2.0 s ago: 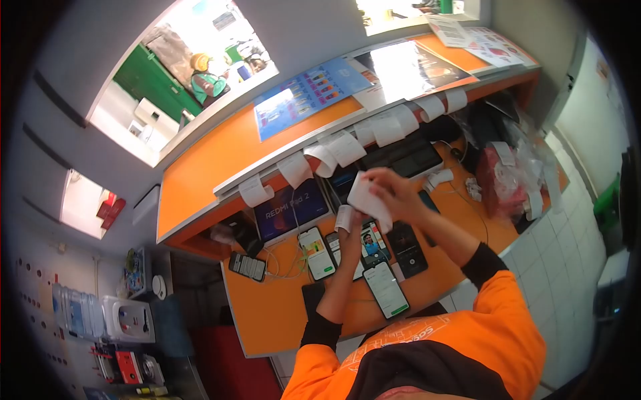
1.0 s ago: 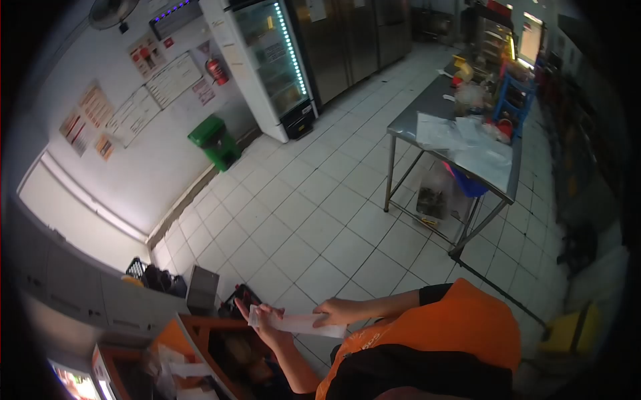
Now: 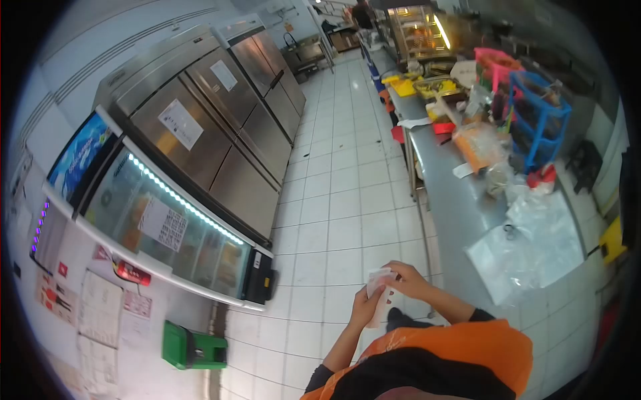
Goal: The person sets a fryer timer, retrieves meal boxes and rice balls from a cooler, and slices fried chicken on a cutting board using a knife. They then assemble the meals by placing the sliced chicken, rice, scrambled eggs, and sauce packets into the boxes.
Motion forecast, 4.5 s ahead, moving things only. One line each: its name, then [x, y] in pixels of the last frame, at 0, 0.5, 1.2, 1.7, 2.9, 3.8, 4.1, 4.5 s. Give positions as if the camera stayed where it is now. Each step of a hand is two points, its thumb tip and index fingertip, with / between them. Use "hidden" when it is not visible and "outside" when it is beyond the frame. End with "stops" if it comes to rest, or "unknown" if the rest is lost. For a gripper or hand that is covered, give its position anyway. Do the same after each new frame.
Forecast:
white paper order receipt: [379, 290] [302, 192] [343, 93] [323, 77] [359, 44] [364, 20] [362, 16] [368, 2]
left hand: [382, 285]/[386, 283] [306, 199]/[307, 202] [343, 97]/[345, 100] [326, 80]/[326, 82] [358, 45]/[360, 46] [363, 19]/[366, 19] [361, 16]/[363, 16] [367, 2]/outside
right hand: [384, 280]/[381, 270] [308, 185]/[301, 175] [345, 86]/[346, 86] [323, 70]/[323, 71] [366, 2]/outside [357, 5]/[354, 0] outside [369, 1]/[369, 0]

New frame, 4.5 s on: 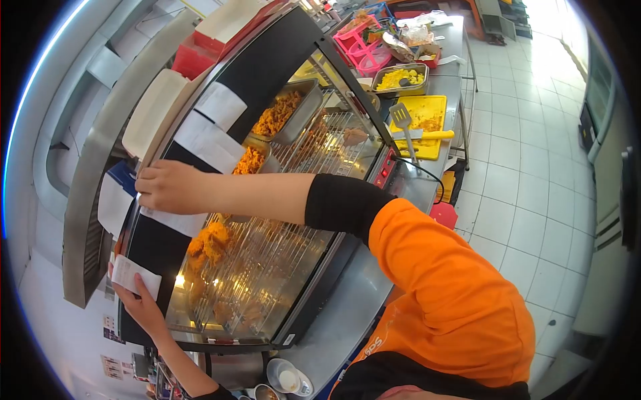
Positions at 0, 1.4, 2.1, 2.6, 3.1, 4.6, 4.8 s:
white paper order receipt: [136, 277] [160, 238] [148, 255] [169, 240] stops
left hand: [136, 277]/[116, 269] [144, 234]/[138, 238] [138, 252]/[130, 246] [149, 227]/[139, 224] [167, 239]/[140, 240] [179, 246]/[139, 243] [177, 248]/[139, 244]
right hand: [153, 204]/[150, 200] [154, 197]/[147, 181] [157, 267]/[138, 241] [177, 257]/[172, 235] [199, 257]/[195, 249] [208, 265]/[201, 266] [215, 261]/[200, 263]

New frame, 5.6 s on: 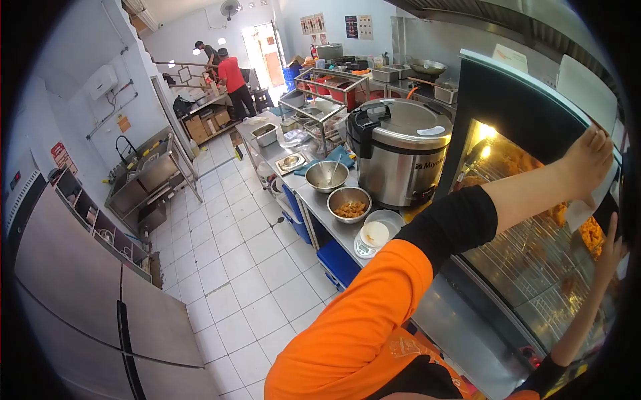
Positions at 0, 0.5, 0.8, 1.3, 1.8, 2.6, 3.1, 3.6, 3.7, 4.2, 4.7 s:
white paper order receipt: [590, 200] [591, 214] stops
long white paper order receipt: [614, 195] [611, 204] [610, 208] [607, 216] [607, 215] [610, 216] [605, 216] [603, 219] [607, 219] [610, 196] [610, 196]
left hand: [592, 198]/[606, 149] [610, 206]/[619, 153] unknown
right hand: [611, 231]/[616, 215] [618, 219]/[624, 209] [620, 222]/[623, 217] [612, 222]/[618, 210] [603, 228]/[608, 219] [604, 236]/[605, 245] [598, 240]/[605, 244] [600, 268]/[603, 274] unknown

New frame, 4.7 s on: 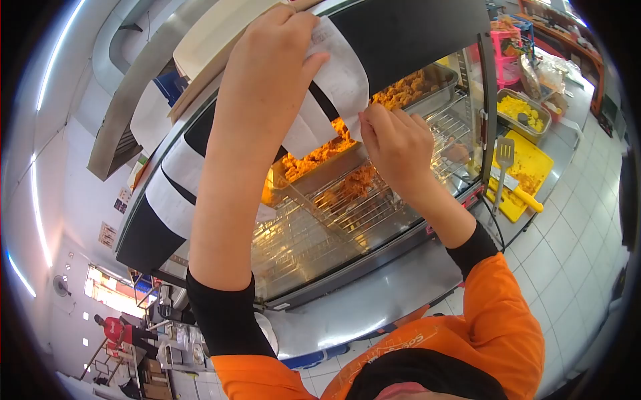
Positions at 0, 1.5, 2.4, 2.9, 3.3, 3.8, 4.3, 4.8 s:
slotted metal spatula: [502, 168] [503, 169] [500, 171] [485, 117] [481, 120] [481, 120] hidden hidden
left hand: [326, 49]/[320, 21] [396, 289]/[403, 280] [511, 168]/[505, 157] [522, 167]/[522, 164] [570, 161]/[570, 147] [619, 144]/[620, 146] unknown
right hand: [368, 119]/[374, 123] [488, 196]/[493, 184] [504, 186]/[504, 189] [507, 126]/[505, 120] [581, 171]/[571, 185] unknown

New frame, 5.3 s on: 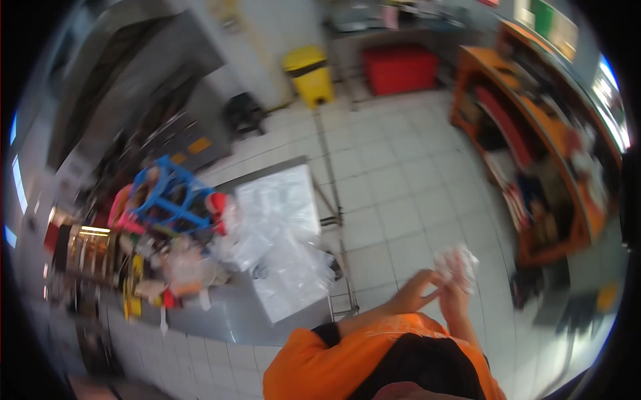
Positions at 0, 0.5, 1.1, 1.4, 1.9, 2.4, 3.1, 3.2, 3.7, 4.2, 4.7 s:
red-handled fryer basket with chicken: hidden hidden [162, 115] [162, 115] [162, 115] [162, 115] [162, 115] [160, 116] [165, 116] [153, 105] [154, 107]
left hand: [439, 294]/[441, 281] [432, 142]/[428, 136] [301, 91]/[300, 92] [275, 82]/[274, 81] [214, 98]/[212, 98] [182, 107]/[181, 106] [150, 154]/[151, 155] [152, 164]/[153, 164] [143, 180]/[143, 181] [151, 179]/[152, 179] [144, 175]/[145, 175]
right hand: [447, 284]/[456, 252] [426, 125]/[416, 130] [296, 96]/[293, 99] [266, 89]/[263, 97] [207, 114]/[203, 120] [173, 121]/[174, 126] [149, 127]/[149, 130] [149, 124]/[148, 127] [151, 121]/[152, 122] [137, 114]/[138, 115] [138, 113]/[138, 114]

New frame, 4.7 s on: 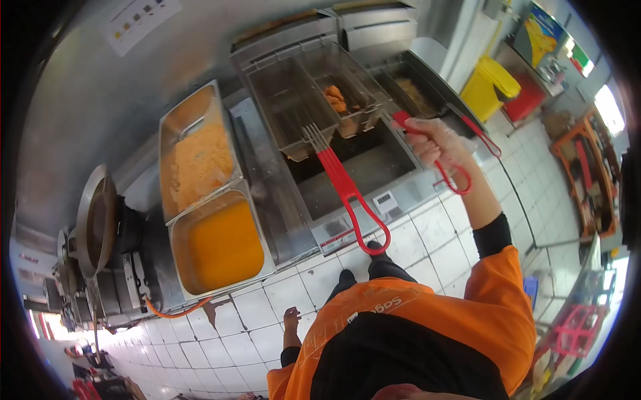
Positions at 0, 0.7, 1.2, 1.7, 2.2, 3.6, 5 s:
left hand: [296, 308]/[295, 305] [307, 290]/[307, 289] [306, 295]/[307, 295] [308, 293]/[309, 292] [311, 295]/[311, 295] [384, 214]/[383, 207] [481, 212]/[477, 213]
right hand: [413, 122]/[399, 128] [391, 218]/[390, 209] [395, 213]/[392, 203] [396, 213]/[391, 204] [392, 219]/[385, 206] [458, 253]/[463, 239] [532, 220]/[531, 218]

